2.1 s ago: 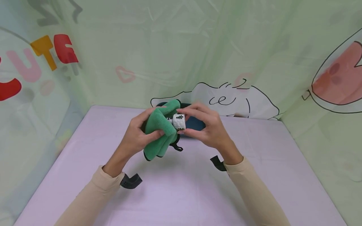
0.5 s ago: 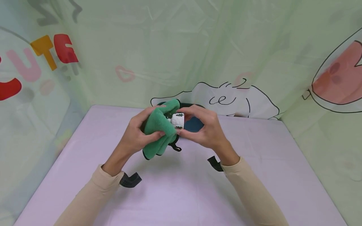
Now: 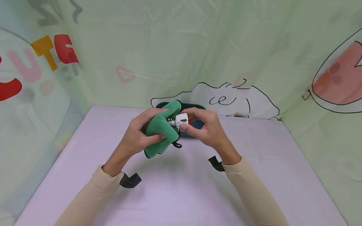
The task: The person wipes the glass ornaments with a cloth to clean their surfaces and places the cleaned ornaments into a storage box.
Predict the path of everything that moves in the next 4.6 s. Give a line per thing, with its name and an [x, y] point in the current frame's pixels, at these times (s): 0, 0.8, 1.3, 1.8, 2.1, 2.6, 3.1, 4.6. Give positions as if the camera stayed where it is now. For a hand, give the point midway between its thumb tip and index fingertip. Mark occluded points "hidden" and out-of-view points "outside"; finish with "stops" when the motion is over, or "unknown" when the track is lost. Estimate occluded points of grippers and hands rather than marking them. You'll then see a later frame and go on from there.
left hand: [174, 124] [173, 121] [172, 117] [174, 120] [174, 121] [175, 124] [175, 122] [170, 117]

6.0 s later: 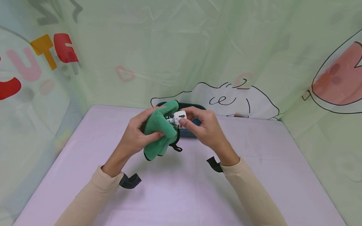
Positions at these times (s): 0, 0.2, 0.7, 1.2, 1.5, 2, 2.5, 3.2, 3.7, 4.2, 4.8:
small snow globe with white base: [176, 119] [175, 117] [174, 117] [173, 118] [175, 118] [177, 116] [178, 119] [179, 118] [181, 118] [184, 117] [179, 121]

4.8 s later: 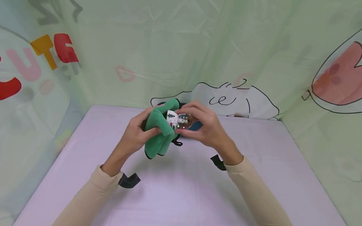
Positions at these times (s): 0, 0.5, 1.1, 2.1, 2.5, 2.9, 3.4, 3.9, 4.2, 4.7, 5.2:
right hand: [186, 122] [186, 122] [187, 122] [186, 123] [186, 123] [187, 124] [187, 124] [188, 121] [189, 120] stops

